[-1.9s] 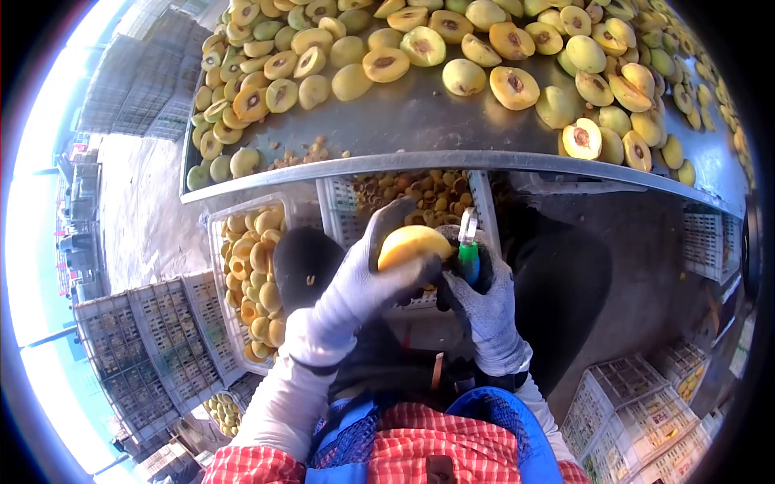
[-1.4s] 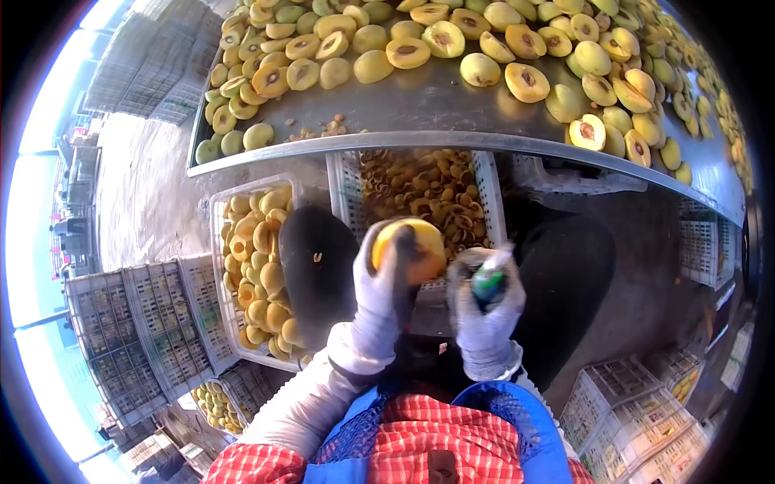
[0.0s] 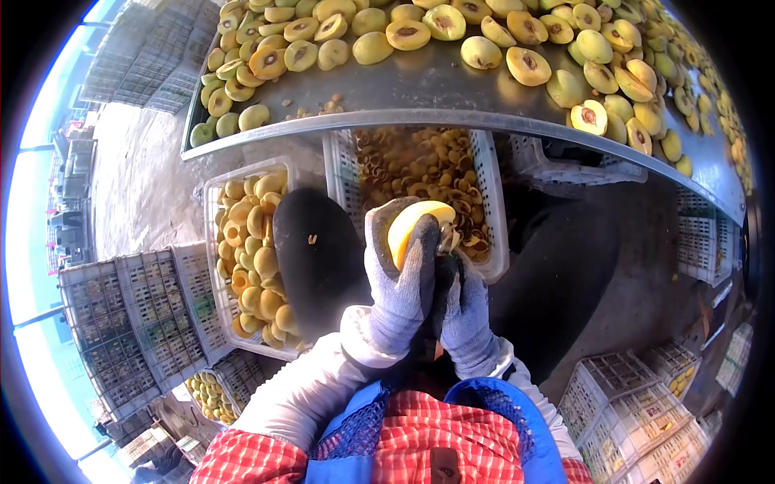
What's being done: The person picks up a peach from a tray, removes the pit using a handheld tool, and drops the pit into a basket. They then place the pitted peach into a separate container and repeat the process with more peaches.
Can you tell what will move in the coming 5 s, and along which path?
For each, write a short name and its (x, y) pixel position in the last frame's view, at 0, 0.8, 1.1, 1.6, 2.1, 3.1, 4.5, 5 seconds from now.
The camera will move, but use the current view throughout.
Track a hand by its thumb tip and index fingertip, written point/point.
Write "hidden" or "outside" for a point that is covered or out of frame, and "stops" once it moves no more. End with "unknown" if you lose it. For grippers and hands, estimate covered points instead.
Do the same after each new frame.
yellow peach half: (418, 230) (414, 245) (409, 260) (230, 311) hidden hidden hidden hidden
green-handled pitting tool: (451, 252) (435, 301) (419, 316) (417, 301) (392, 288) (378, 293) (415, 312) (417, 308)
clear plastic tub of peach halves: (256, 258) (256, 258) (256, 258) (256, 258) (256, 258) (256, 258) (282, 248) (293, 247)
left hand: (431, 225)/(414, 204) (433, 246)/(428, 215) (417, 260)/(415, 235) (234, 309)/(224, 304) (271, 238)/(258, 214) (240, 218)/(233, 201) (254, 336)/(260, 334) (264, 333)/(267, 336)
right hand: (436, 276)/(440, 249) (438, 266)/(427, 308) (424, 278)/(419, 324) (425, 271)/(409, 315) (397, 265)/(383, 298) (367, 253)/(367, 277) (400, 280)/(403, 293) (403, 285)/(406, 295)

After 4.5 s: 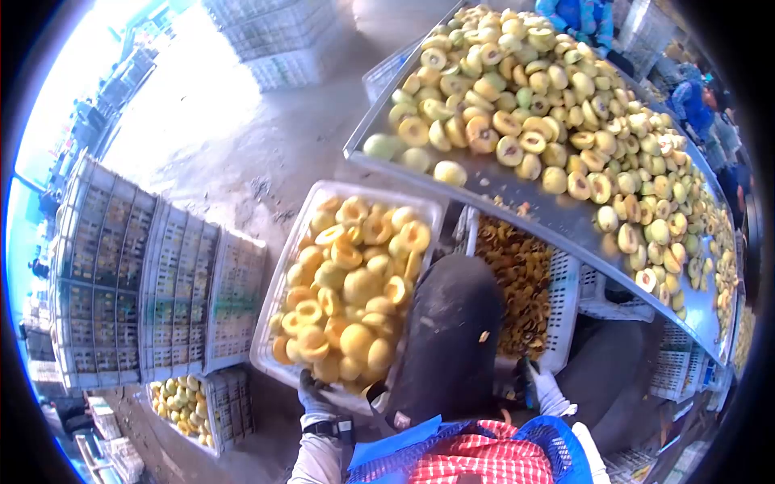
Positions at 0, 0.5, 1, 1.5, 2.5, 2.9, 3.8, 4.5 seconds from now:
left hand: (305, 371)/(315, 372) (312, 370)/(316, 375) (298, 361)/(283, 372) (417, 247)/(412, 230) (383, 230)/(376, 225) (384, 245)/(378, 230) (405, 295)/(400, 277) (336, 297)/(320, 279)
right hand: (525, 359)/(516, 370) (523, 364)/(516, 372) (531, 362)/(522, 373) (532, 351)/(522, 363) (530, 340)/(520, 350) (528, 342)/(519, 351) (525, 345)/(515, 355) (522, 344)/(513, 350)

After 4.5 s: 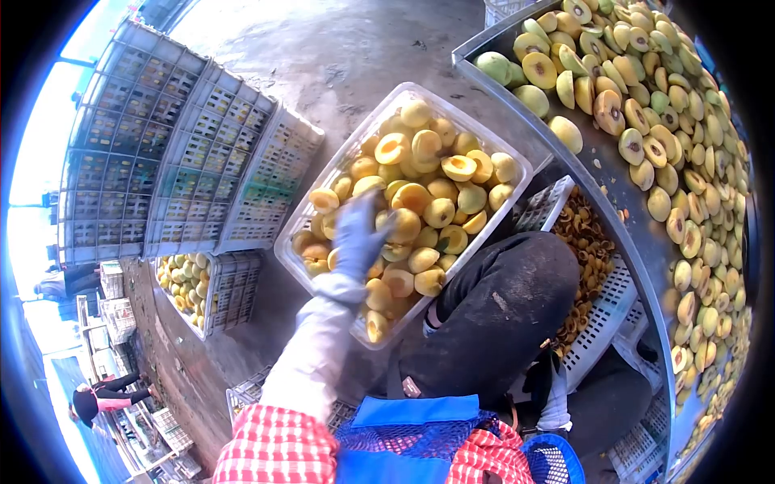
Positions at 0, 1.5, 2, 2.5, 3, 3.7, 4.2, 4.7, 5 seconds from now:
left hand: (385, 218)/(374, 191) (365, 326)/(353, 294) (418, 297)/(418, 259) (427, 298)/(446, 283) (320, 275)/(293, 253) (414, 288)/(413, 255) (413, 299)/(412, 272) (339, 205)/(329, 183) (338, 191)/(327, 172)

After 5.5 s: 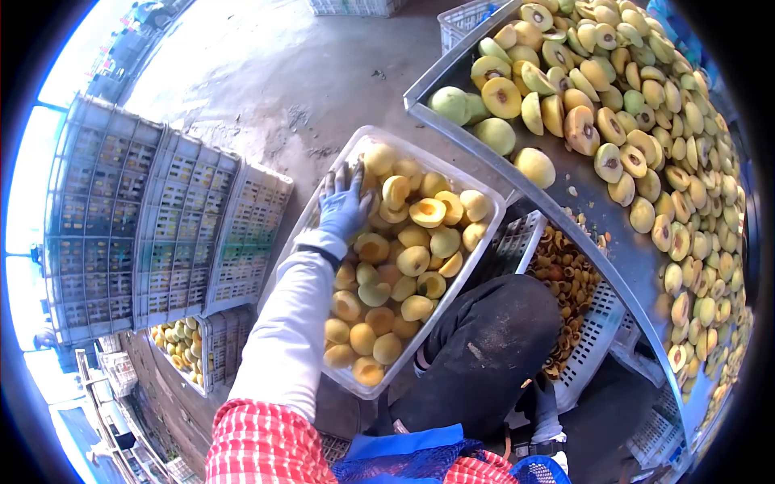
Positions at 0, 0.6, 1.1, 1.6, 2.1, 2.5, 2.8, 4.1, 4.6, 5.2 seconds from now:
yellow peach half: hidden hidden (346, 187) (346, 187) (346, 187) (346, 187) (346, 187) (346, 187) (357, 192) (399, 260)
left hand: (370, 194)/(357, 164) (389, 159)/(372, 138) (442, 228)/(438, 202) (395, 305)/(399, 291) (432, 319)/(439, 291) (451, 282)/(449, 250) (470, 254)/(460, 217) (456, 229)/(442, 188) (376, 203)/(362, 179) (386, 252)/(381, 237)

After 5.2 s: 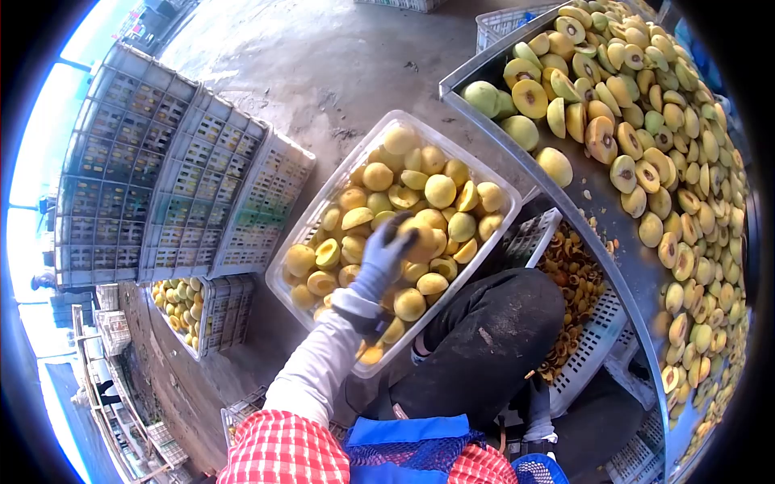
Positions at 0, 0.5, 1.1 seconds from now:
yellow peach half: (415, 238) (350, 352) hidden
left hand: (405, 229)/(401, 214) (344, 345)/(353, 328) (390, 343)/(384, 317)

